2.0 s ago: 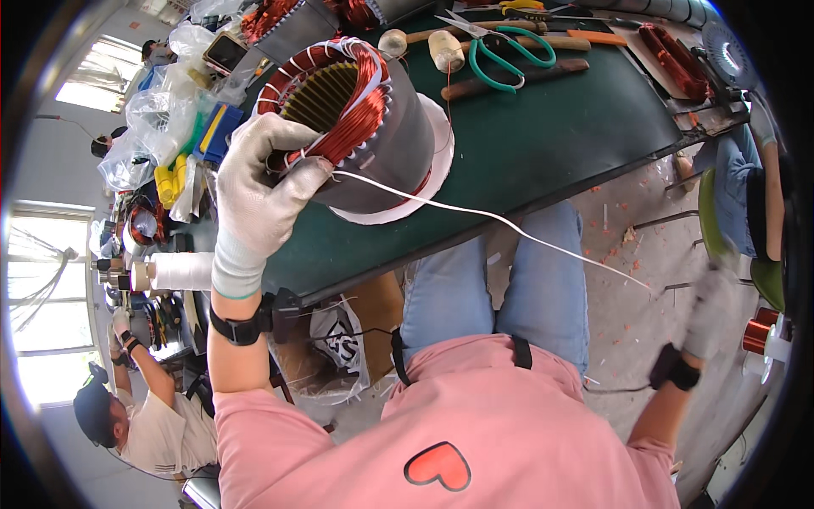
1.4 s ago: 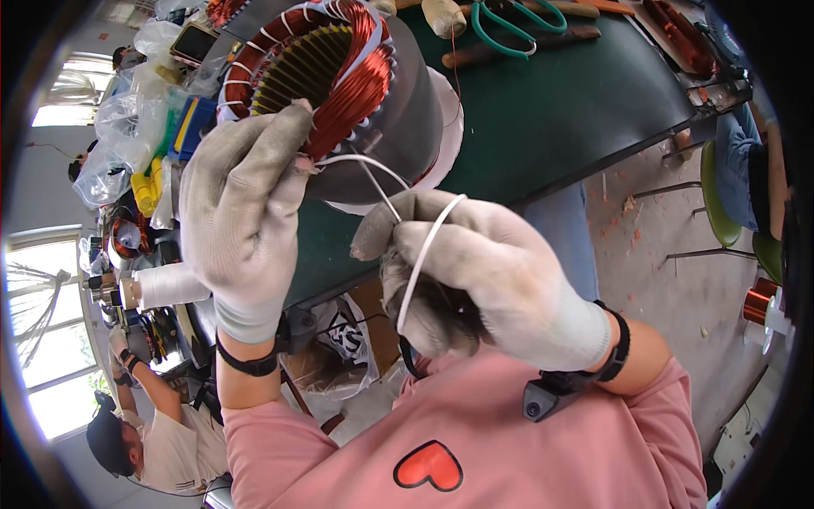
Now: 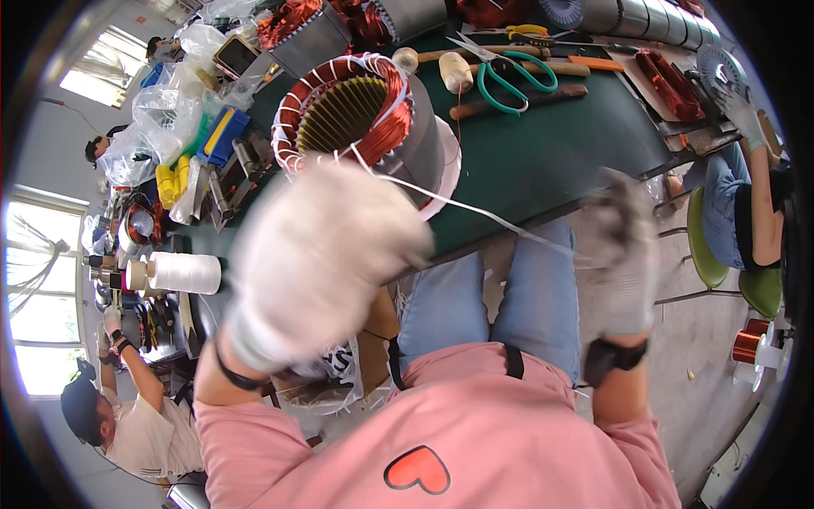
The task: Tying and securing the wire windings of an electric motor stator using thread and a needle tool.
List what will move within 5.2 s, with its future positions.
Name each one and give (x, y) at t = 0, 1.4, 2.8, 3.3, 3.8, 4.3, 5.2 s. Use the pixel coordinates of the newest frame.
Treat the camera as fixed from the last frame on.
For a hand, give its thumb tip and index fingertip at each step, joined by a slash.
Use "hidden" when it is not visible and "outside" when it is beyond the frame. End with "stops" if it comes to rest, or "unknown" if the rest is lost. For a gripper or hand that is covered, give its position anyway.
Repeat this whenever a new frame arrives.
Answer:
motor stator with copper windings: (356, 130) (378, 132) (355, 132) (339, 122) (357, 142) (364, 129) (366, 138)
white binding thread: (452, 204) (450, 227) (483, 171) (361, 186) (472, 220) (406, 208) (521, 157)
left hand: (393, 249)/(417, 229) (341, 164)/(323, 159) (451, 266)/(466, 249) (358, 170)/(343, 147) (342, 160)/(323, 163) (329, 151)/(331, 139) (318, 150)/(338, 130)
right hand: (629, 189)/(600, 176) (658, 269)/(656, 238) (699, 199)/(679, 180) (410, 201)/(378, 219) (662, 288)/(658, 263) (459, 246)/(422, 233) (703, 244)/(698, 215)

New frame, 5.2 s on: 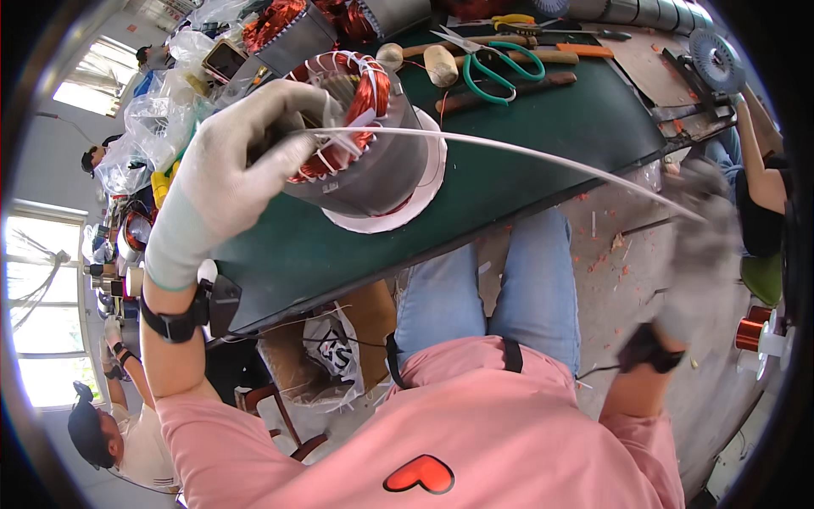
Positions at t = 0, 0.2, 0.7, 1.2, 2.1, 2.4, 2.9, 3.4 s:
motor stator with copper windings: (354, 134) (354, 127) (339, 102) (351, 119) (365, 131) (359, 123) (365, 118) (365, 118)
white binding thread: (509, 146) (500, 168) (354, 197) (367, 197) (453, 229) (356, 302) (366, 169) (416, 195)
left hand: (308, 147)/(327, 127) (313, 138)/(325, 120) (352, 172)/(331, 142) (361, 142)/(349, 149) (350, 171)/(321, 150) (311, 109)/(320, 104) (273, 124)/(292, 88) (422, 262)/(442, 247)
right hand: (700, 232)/(694, 202) (729, 218)/(725, 203) (401, 173)/(382, 232) (401, 224)/(383, 229) (634, 254)/(630, 227) (392, 196)/(359, 217) (430, 227)/(400, 174) (574, 147)/(551, 143)

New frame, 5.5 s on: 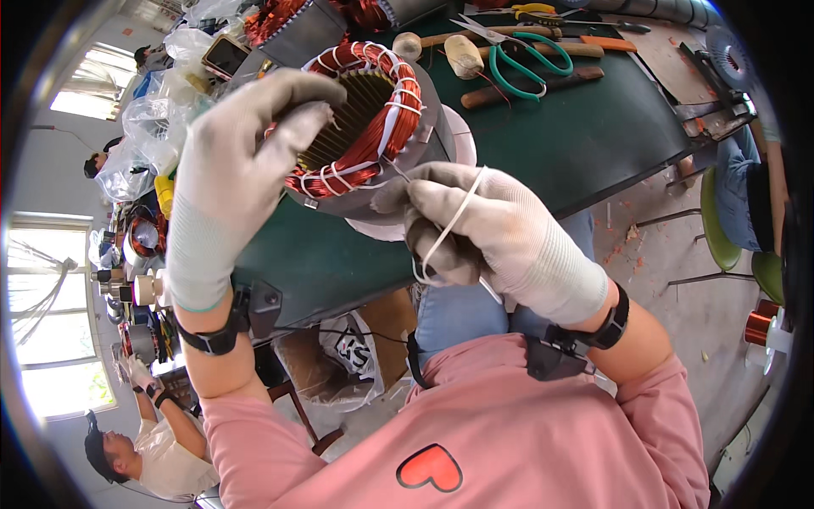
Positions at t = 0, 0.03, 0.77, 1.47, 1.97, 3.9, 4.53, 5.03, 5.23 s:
motor stator with copper windings: (366, 127) (365, 129) (390, 130) (347, 119) (361, 130) (347, 132) (352, 126) (367, 124) (373, 127)
white binding thread: (452, 223) (450, 220) (592, 166) (392, 185) (512, 201) (389, 176) (389, 194) (523, 199) (486, 201)
metal lacing needle: (397, 171) (393, 171) (385, 176) (379, 182) hidden hidden hidden hidden hidden
left hand: (316, 108)/(323, 100) (311, 99)/(320, 93) (373, 168)/(388, 140) (356, 184)/(346, 165) (347, 167)/(329, 155) (445, 282)/(469, 260) (374, 192)/(351, 128) (356, 165)/(341, 159) (369, 166)/(346, 162)
right hand: (420, 206)/(388, 224) (415, 198)/(389, 218) (775, 223)/(771, 197) (398, 250)/(401, 251) (713, 232)/(713, 205) (455, 207)/(438, 227) (406, 258)/(406, 262) (750, 245)/(746, 223) (645, 181)/(630, 159)

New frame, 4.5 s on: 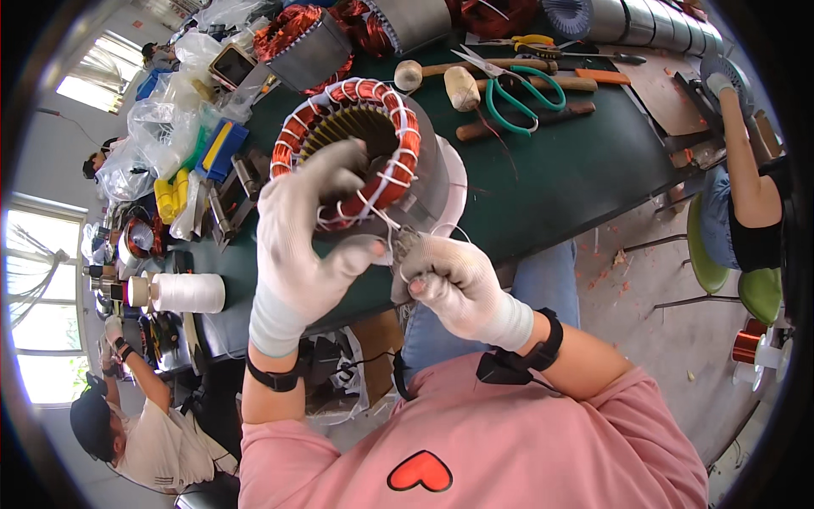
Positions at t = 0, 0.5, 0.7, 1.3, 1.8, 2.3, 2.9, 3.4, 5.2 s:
motor stator with copper windings: (359, 159) (371, 155) (377, 158) (373, 154) (374, 159) (359, 158) (368, 162) (387, 171) (354, 164)
white binding thread: (388, 223) (512, 227) (477, 229) (462, 227) (459, 207) (378, 176) (353, 278) (387, 251) (404, 188)
metal lacing needle: hidden hidden hidden (428, 156) (436, 122) hidden hidden (454, 133) hidden
left hand: (374, 220)/(357, 160) (359, 193)/(345, 186) (371, 195)/(349, 189) (370, 197)/(354, 159) (366, 192)/(349, 158) (324, 189)/(348, 171) (393, 232)/(361, 161) (387, 262)/(364, 152) (383, 177)/(381, 157)
right hand: (400, 283)/(400, 285) (731, 275)/(728, 254) (629, 215)/(617, 194) (483, 143)/(463, 121) (446, 127)/(419, 94) (417, 224)/(385, 190) outside (480, 130)/(474, 103) (487, 152)/(450, 185)

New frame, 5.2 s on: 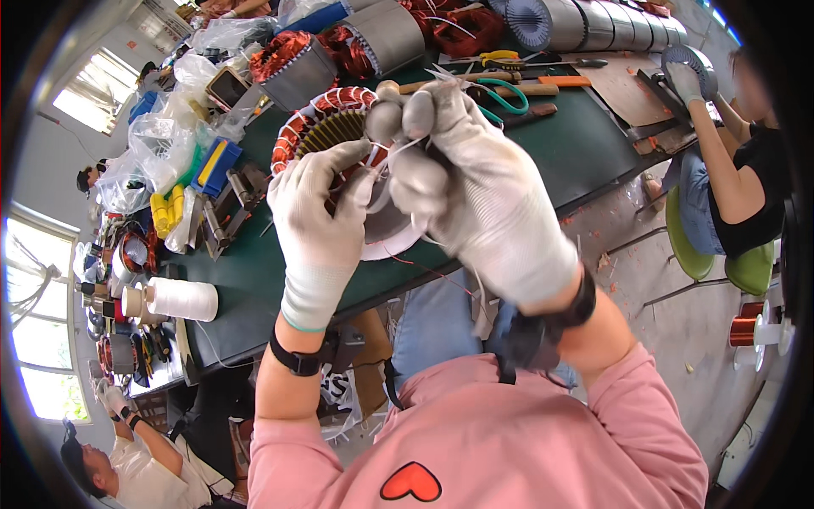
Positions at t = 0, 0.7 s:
white binding thread: (388, 172) (418, 231)
left hand: (371, 171)/(369, 153) (460, 316)/(467, 290)
right hand: (451, 130)/(425, 160) (479, 304)/(456, 257)

